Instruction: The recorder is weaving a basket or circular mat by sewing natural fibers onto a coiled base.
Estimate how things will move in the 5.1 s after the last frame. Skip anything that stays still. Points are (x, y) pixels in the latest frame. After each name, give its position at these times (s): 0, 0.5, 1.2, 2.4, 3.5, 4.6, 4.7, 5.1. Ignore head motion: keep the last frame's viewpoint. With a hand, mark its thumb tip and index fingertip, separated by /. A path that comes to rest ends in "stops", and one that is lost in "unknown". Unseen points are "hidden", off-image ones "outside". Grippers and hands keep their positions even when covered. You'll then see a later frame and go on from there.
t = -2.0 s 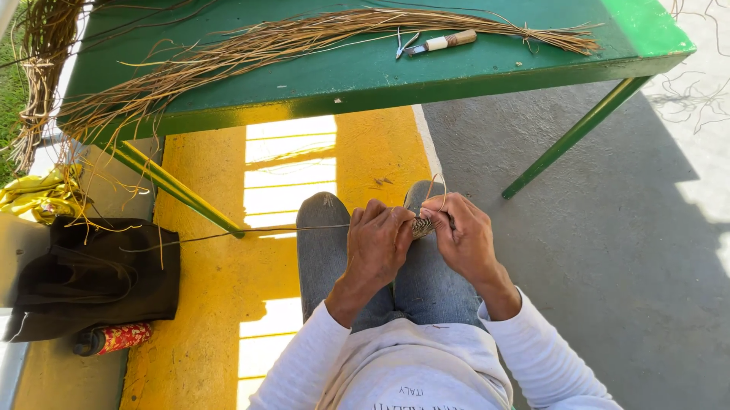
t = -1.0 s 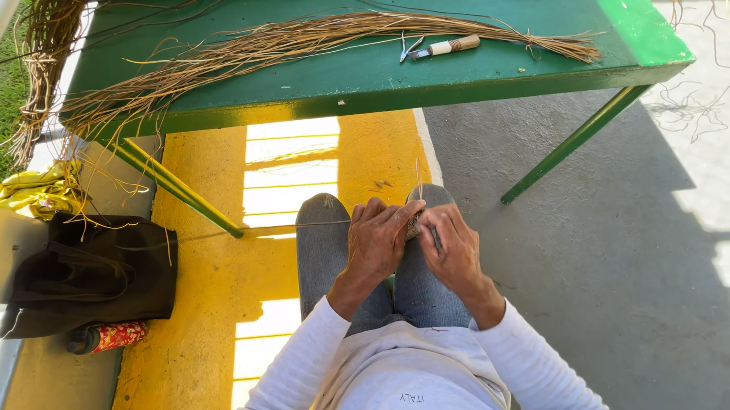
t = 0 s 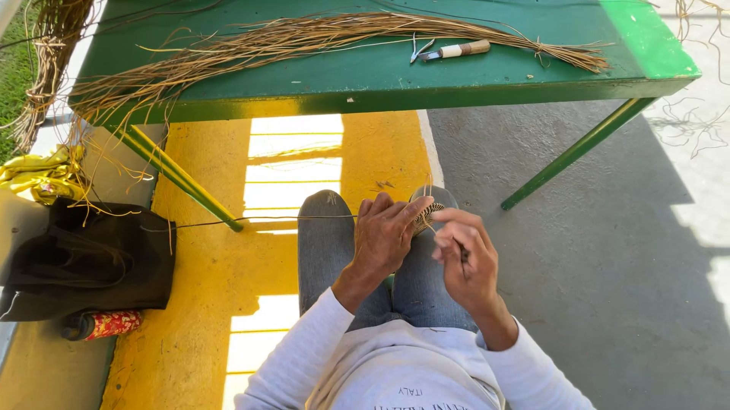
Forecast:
small coiled woven mat: (424, 218) (425, 221) (420, 228) (419, 230) (408, 243) (418, 237) stops
thin pale sewing fiber: (429, 223) (466, 232) (455, 234) (454, 221) (463, 250) (453, 207) (452, 198) (451, 194)
blue-handled awl: (463, 255) (532, 274) hidden (456, 257) hidden (462, 266) (459, 265) (456, 263)
left hand: (416, 221)/(429, 195) (423, 221)/(422, 213) (415, 233)/(414, 220) (414, 234)/(413, 226) (390, 259)/(384, 249) (410, 239)/(410, 226) (412, 232)/(415, 222) (414, 225)/(417, 215)
right hand: (446, 235)/(443, 231) (524, 237)/(533, 233) (434, 209)/(436, 202) (429, 215)/(432, 199) (443, 257)/(431, 250) (439, 236)/(445, 216) (438, 233)/(448, 213) (438, 226)/(447, 208)

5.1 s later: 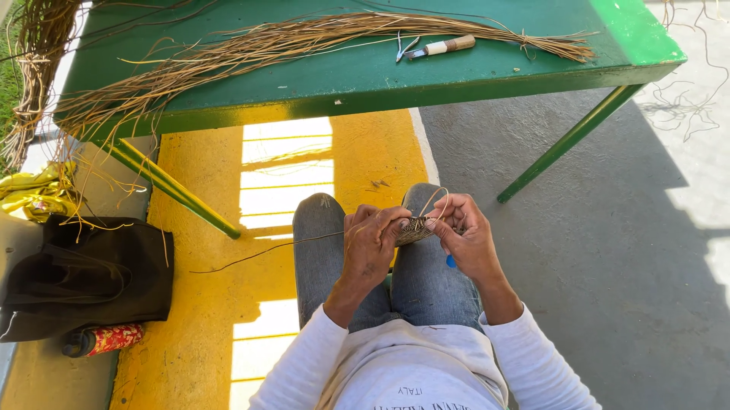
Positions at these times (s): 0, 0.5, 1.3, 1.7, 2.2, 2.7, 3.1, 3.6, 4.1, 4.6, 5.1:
thin pale sewing fiber: (443, 190) (443, 179) (417, 187) (420, 208) (456, 207) (445, 230) (443, 237) (440, 234) (438, 226) (436, 190) (426, 198)
blue-handled awl: (451, 259) (455, 221) (440, 228) (456, 237) (486, 241) hidden hidden hidden hidden (440, 243) (460, 242)
left hand: (406, 223)/(408, 212) (410, 220)/(411, 215) (407, 218)/(422, 199) (409, 223)/(424, 206) (415, 220)/(411, 212) (407, 226)/(411, 215) (411, 228)/(410, 218) (413, 231)/(411, 218) (410, 227)/(413, 214) (410, 217)/(418, 203) (412, 219)/(411, 213)
right hand: (431, 222)/(439, 204) (434, 209)/(437, 206) (421, 215)/(425, 208) (435, 220)/(437, 217) (490, 194)/(508, 185) (429, 203)/(428, 197) (432, 208)/(432, 206) (431, 210)/(429, 208) (425, 211)/(419, 213) (425, 233)/(427, 225) (439, 222)/(438, 220)

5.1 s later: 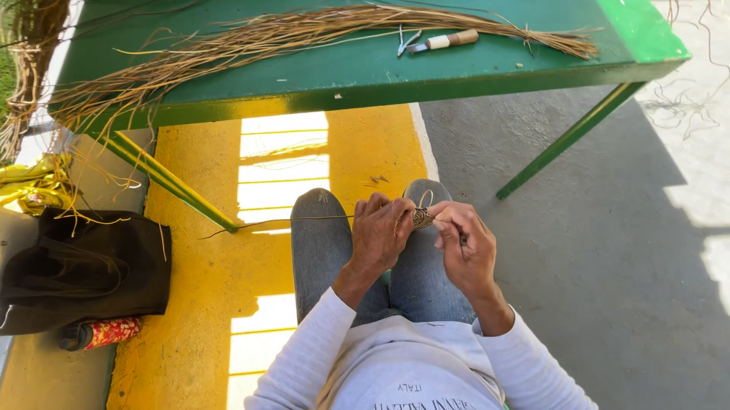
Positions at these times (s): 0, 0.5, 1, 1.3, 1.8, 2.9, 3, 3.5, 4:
thin pale sewing fiber: (428, 195) (444, 223) (429, 216) (437, 216) (437, 219) (427, 188) (424, 190) (418, 190) (416, 202)
blue-handled awl: (462, 239) hidden hidden hidden hidden hidden hidden (446, 217) (456, 234)
right hand: (441, 219)/(440, 217) (477, 221)/(478, 218) (431, 194)/(428, 186) (427, 194)/(429, 189) (429, 199)/(431, 194) (424, 204)/(427, 197) (420, 199)/(423, 193) (432, 208)/(429, 200) (431, 218)/(431, 215)

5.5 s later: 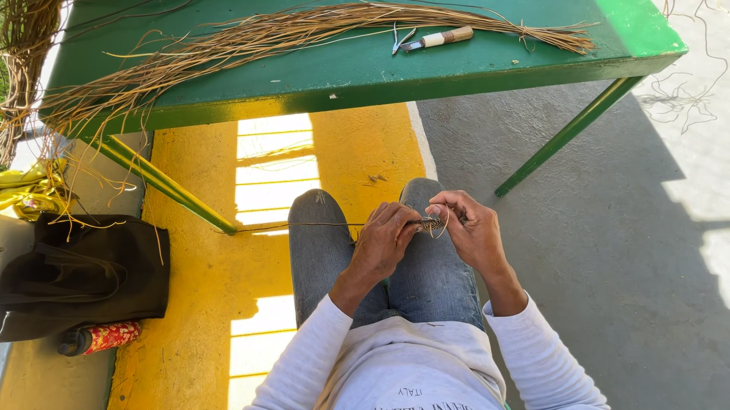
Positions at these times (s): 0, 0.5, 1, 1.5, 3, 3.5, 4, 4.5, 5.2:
thin pale sewing fiber: (443, 228) (444, 228) (445, 228) (439, 222) (418, 196) (421, 198) (451, 232) (450, 213) (450, 215)
blue-handled awl: hidden hidden hidden hidden (468, 230) (473, 245) (479, 262) hidden hidden
left hand: (418, 228)/(418, 219) (420, 228)/(419, 219) (420, 228)/(420, 220) (421, 225)/(421, 213) (412, 210)/(424, 196) (415, 212)/(425, 197) (422, 215)/(419, 206) (418, 219)/(421, 212) (421, 222)/(421, 212)
right hand: (435, 207)/(433, 201) (435, 207)/(433, 201) (437, 210)/(435, 204) (431, 214)/(425, 209) (444, 213)/(446, 209) (435, 212)/(434, 208) (474, 219)/(482, 210) (439, 198)/(437, 192) (442, 201)/(440, 197)

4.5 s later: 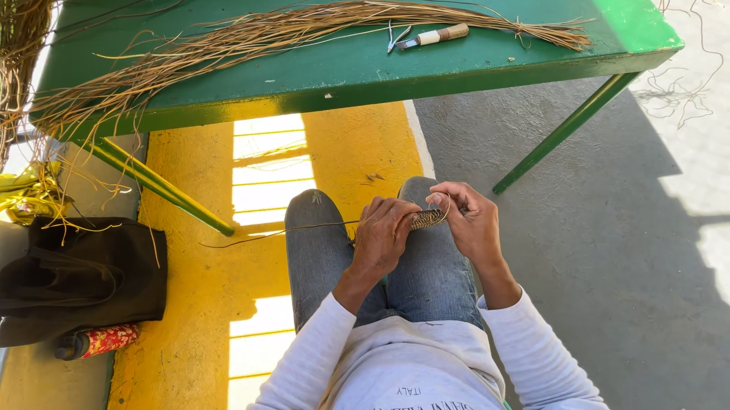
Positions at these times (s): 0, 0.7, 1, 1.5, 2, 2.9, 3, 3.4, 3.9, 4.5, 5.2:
thin pale sewing fiber: (447, 210) (447, 212) (445, 213) (446, 214) (447, 219) (439, 193) (440, 187) (443, 184) (434, 182) (435, 190) (442, 212)
blue-handled awl: hidden hidden hidden hidden (470, 253) (456, 229) (458, 218) (459, 216) (460, 214) (466, 236) (476, 232)
left hand: (415, 216)/(417, 210) (418, 219)/(418, 209) (418, 220)/(419, 209) (419, 221)/(418, 211) (422, 226)/(422, 216) (421, 211)/(424, 203) (421, 212)/(423, 205) (427, 208)/(433, 201) (427, 200)/(441, 189) (427, 201)/(438, 189) (427, 205)/(433, 176)
right hand: (436, 195)/(433, 189) (439, 198)/(437, 194) (435, 199)/(435, 195) (433, 205)/(428, 207) (435, 211)/(430, 216) (437, 218)/(439, 212) (440, 207)/(443, 204) (443, 193)/(444, 192) (445, 204)/(448, 196) (443, 222)/(454, 216) (454, 220)/(461, 217)

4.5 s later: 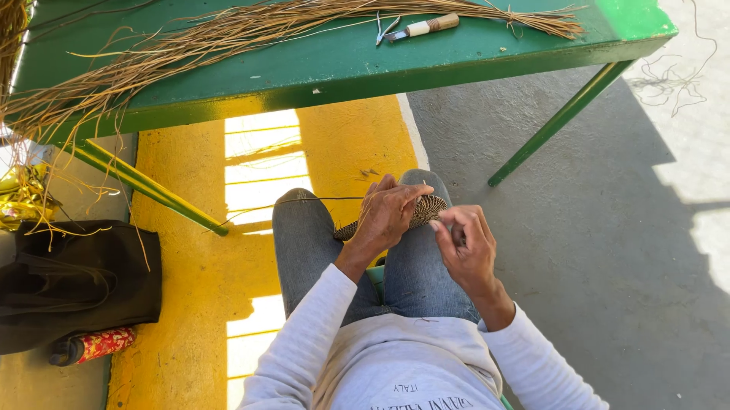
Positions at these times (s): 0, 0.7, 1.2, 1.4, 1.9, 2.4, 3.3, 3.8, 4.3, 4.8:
thin pale sewing fiber: (425, 189) (433, 212) (436, 205) (440, 200) (441, 204) (440, 206) (441, 204) (436, 225) (448, 203) (440, 201)
blue-handled awl: (459, 236) (467, 232) hidden hidden hidden hidden hidden hidden (457, 247) (462, 209)
left hand: (418, 200)/(429, 187) (418, 204)/(424, 175) (410, 210)/(411, 200) (413, 210)/(413, 201) (414, 213)/(413, 204) (414, 214)/(414, 206) (419, 210)/(418, 203) (419, 232)/(412, 222) (422, 207)/(422, 203) (424, 203)/(422, 200)
right hand: (435, 222)/(445, 215) (445, 219)/(452, 216) (431, 191)/(430, 181) (435, 189)/(433, 182) (436, 193)/(433, 187) (434, 192)/(432, 187) (432, 197)/(426, 200) (433, 221)/(431, 214) (442, 210)/(440, 203) (444, 193)/(445, 192)

